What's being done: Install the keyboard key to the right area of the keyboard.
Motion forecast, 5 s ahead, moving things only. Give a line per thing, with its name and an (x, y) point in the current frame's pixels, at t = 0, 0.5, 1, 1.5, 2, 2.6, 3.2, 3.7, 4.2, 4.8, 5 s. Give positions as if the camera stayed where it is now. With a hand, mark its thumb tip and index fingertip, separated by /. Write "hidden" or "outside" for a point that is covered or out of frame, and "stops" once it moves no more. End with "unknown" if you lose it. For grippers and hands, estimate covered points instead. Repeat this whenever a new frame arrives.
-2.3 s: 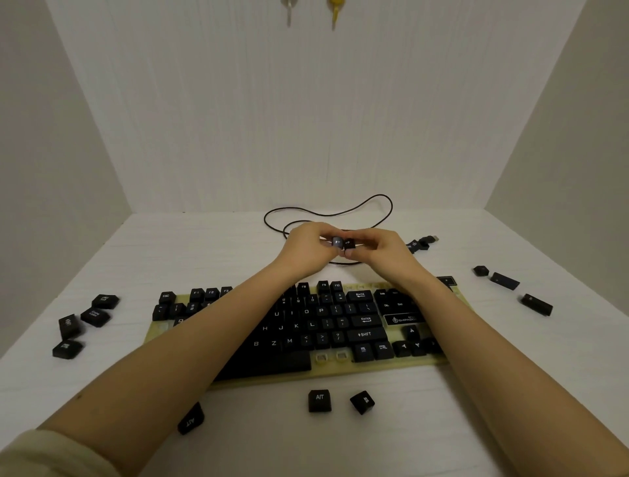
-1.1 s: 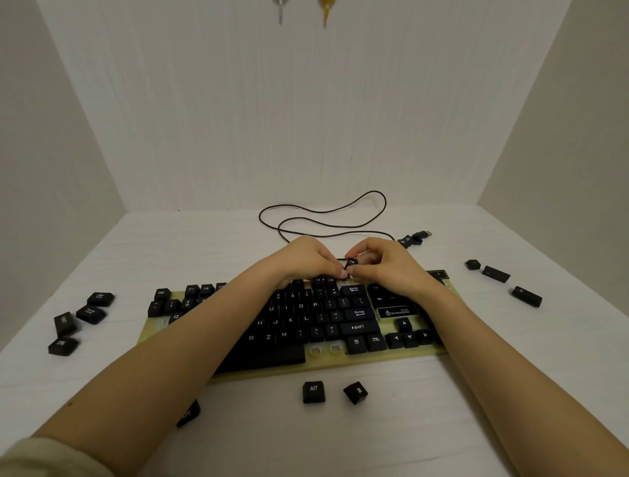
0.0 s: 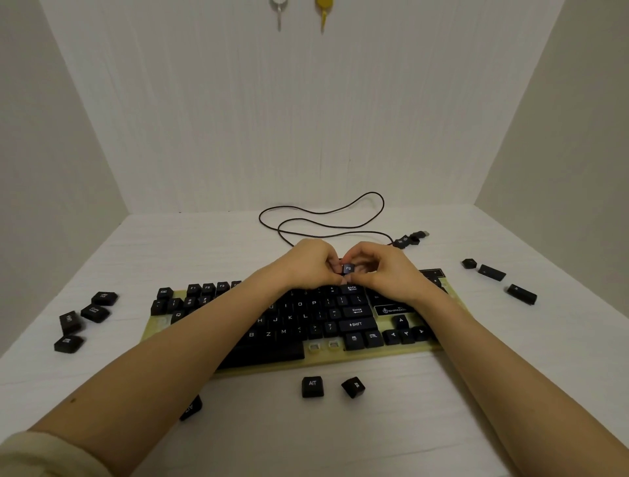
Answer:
small black keycap: (401, 242) (401, 242) (401, 242) hidden hidden hidden (385, 226) (372, 263) (371, 272) stops
small black keycap: (414, 240) (414, 240) (414, 240) hidden hidden hidden (404, 231) hidden hidden (398, 268) (397, 268)
left hand: (346, 281)/(340, 273) (343, 263)/(347, 267) (355, 269)/(351, 272) (364, 246)/(368, 247) (395, 243)/(400, 230) (392, 239)/(394, 239) (382, 228)/(386, 218) (367, 270)/(371, 257) (369, 277)/(370, 268) stops
right hand: (346, 281)/(342, 265) (356, 277)/(351, 265) (357, 277)/(356, 275) (369, 247)/(365, 251) (405, 242)/(400, 234) (408, 245)/(406, 254) (390, 231)/(387, 227) (376, 264)/(371, 257) (373, 272)/(370, 267) (373, 277)/(368, 273) (373, 278)/(369, 275)

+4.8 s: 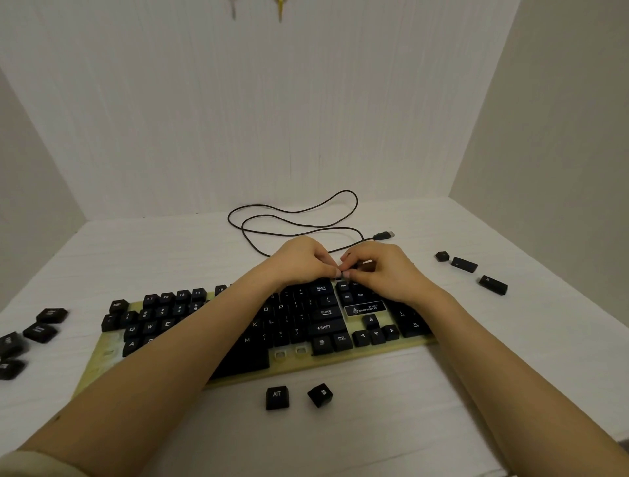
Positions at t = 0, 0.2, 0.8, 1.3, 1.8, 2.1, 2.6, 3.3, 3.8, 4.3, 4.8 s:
small black keycap: (340, 275) (340, 275) (345, 267) (349, 260) (345, 263) (350, 262) (350, 268) (351, 275) stops
left hand: (341, 270)/(339, 270) (342, 273)/(339, 269) (348, 274)/(344, 266) (348, 262)/(348, 253) (339, 267)/(349, 251) (344, 263)/(350, 253) (350, 266)/(350, 254) (349, 268)/(355, 263) (351, 278)/(353, 265) (354, 267)/(358, 252) (354, 264)/(359, 251)
right hand: (344, 275)/(339, 272) (344, 277)/(339, 274) (342, 277)/(338, 271) (344, 269)/(352, 255) (351, 267)/(348, 258) (352, 267)/(348, 260) (353, 265)/(349, 263) (351, 273)/(353, 271) (353, 276)/(350, 273) (358, 264)/(354, 254) (363, 268)/(356, 255)

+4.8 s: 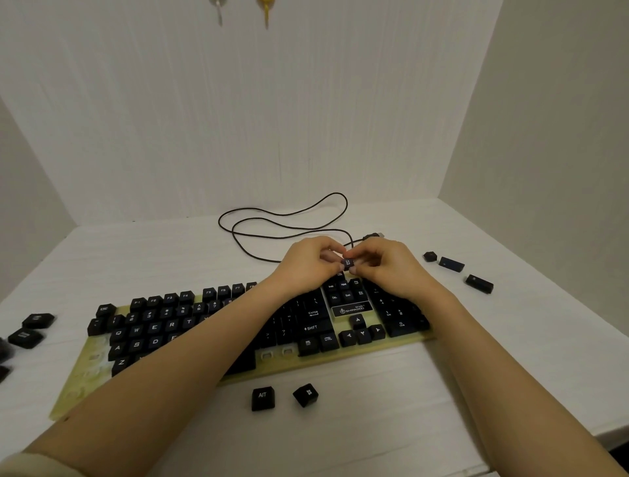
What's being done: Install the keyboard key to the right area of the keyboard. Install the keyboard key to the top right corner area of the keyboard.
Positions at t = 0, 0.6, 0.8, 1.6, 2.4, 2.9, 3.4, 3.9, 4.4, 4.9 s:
small black keycap: (349, 263) (349, 260) (346, 264) (350, 273) (343, 273) stops
small black keycap: (429, 256) (429, 256) (429, 256) (429, 256) (426, 256) (424, 255) (413, 263) (407, 271) stops
left hand: (342, 265)/(347, 252) (342, 257)/(346, 255) (337, 256)/(344, 255) (348, 267)/(348, 268) (384, 258)/(387, 248) (401, 271)/(387, 273) (404, 273)/(393, 269) (436, 334)/(396, 261) (433, 331)/(395, 259) (433, 329)/(398, 260)
right hand: (351, 269)/(343, 256) (348, 266)/(344, 252) (345, 271)/(345, 259) (354, 272)/(352, 270) (426, 253)/(419, 245) (430, 260)/(424, 261) (413, 267)/(406, 252) (408, 267)/(403, 265) (403, 269)/(404, 275) (404, 268)/(408, 281)

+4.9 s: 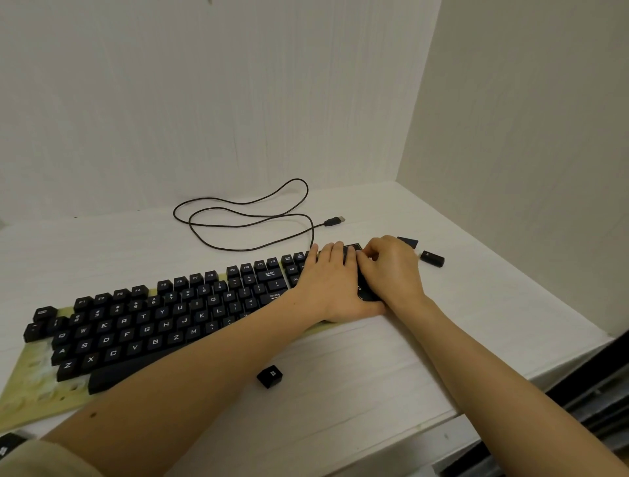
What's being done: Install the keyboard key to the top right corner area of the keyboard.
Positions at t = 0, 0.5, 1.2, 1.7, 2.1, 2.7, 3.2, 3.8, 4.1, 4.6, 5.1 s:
long black keycap: (408, 242) (393, 245) (373, 249) (377, 250) (371, 256) (366, 263) (368, 264) (371, 266) (371, 266) (371, 266) hidden
long black Enter keycap: (431, 259) (431, 259) (431, 259) (431, 259) (431, 259) (431, 259) (431, 259) (431, 259) (417, 255) (393, 250) (369, 245)
left hand: (390, 302)/(357, 241) (391, 306)/(358, 239) (397, 293)/(360, 241) (389, 301)/(358, 239) (388, 301)/(358, 241) (384, 298)/(358, 241) (383, 298)/(358, 242) (390, 301)/(367, 241) (388, 300)/(370, 246) (393, 288)/(363, 241) (359, 238)/(365, 234)
right hand: (362, 248)/(368, 260) (399, 251)/(396, 241) (372, 248)/(369, 239) (375, 252)/(373, 252) (371, 256)/(369, 256) (370, 260)/(369, 265) (368, 261)/(372, 270) (395, 255)/(395, 250) (404, 262)/(415, 256) (399, 269)/(385, 251) (365, 248)/(374, 228)

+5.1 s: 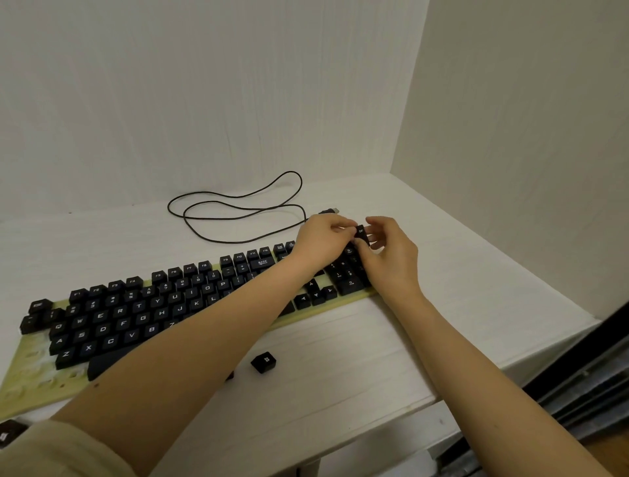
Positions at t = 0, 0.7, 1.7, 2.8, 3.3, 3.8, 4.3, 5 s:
long black Enter keycap: (361, 234) (372, 262) (371, 270) (372, 270) (369, 275) stops
left hand: (351, 228)/(357, 224) (385, 292)/(363, 241) (375, 279)/(362, 241) (373, 278)/(364, 242) (372, 278)/(364, 242) (373, 281)/(360, 239) (363, 272)/(353, 241) (276, 236)/(271, 217)
right hand: (358, 238)/(366, 218) (375, 263)/(370, 257) (376, 265)/(377, 263) (380, 263)/(374, 262) (375, 265)/(374, 269) (384, 257)/(386, 263) (374, 249)/(376, 256) (281, 214)/(289, 221)

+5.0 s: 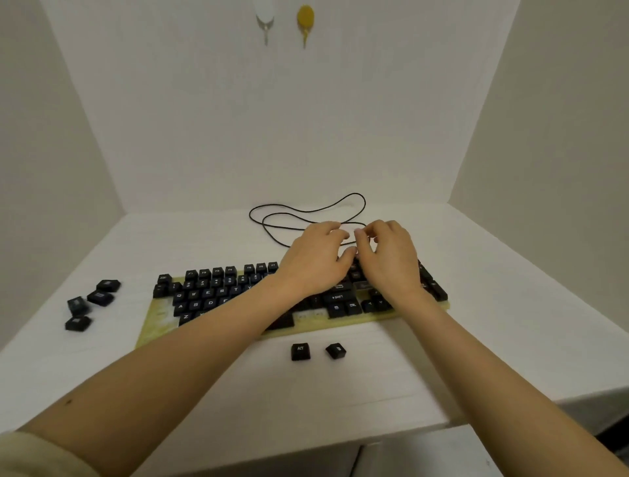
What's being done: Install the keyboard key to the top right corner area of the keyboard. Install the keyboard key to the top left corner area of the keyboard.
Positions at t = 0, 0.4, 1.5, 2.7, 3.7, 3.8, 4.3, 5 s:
wide black keycap: (100, 297) (100, 297) hidden (160, 300) (165, 299) (164, 300) (162, 301) (158, 302)
left hand: (353, 246)/(347, 230) (285, 242)/(281, 225) (127, 295)/(125, 295) (142, 303)/(157, 289) (146, 299)/(159, 290) (145, 299)/(159, 289) (147, 299)/(160, 293) (119, 302)/(121, 275)
right hand: (359, 228)/(363, 235) (295, 227)/(300, 231) (152, 259)/(166, 260) (160, 294)/(165, 286) (165, 294)/(167, 286) (165, 294)/(167, 286) (165, 295)/(165, 293) (162, 304)/(163, 290)

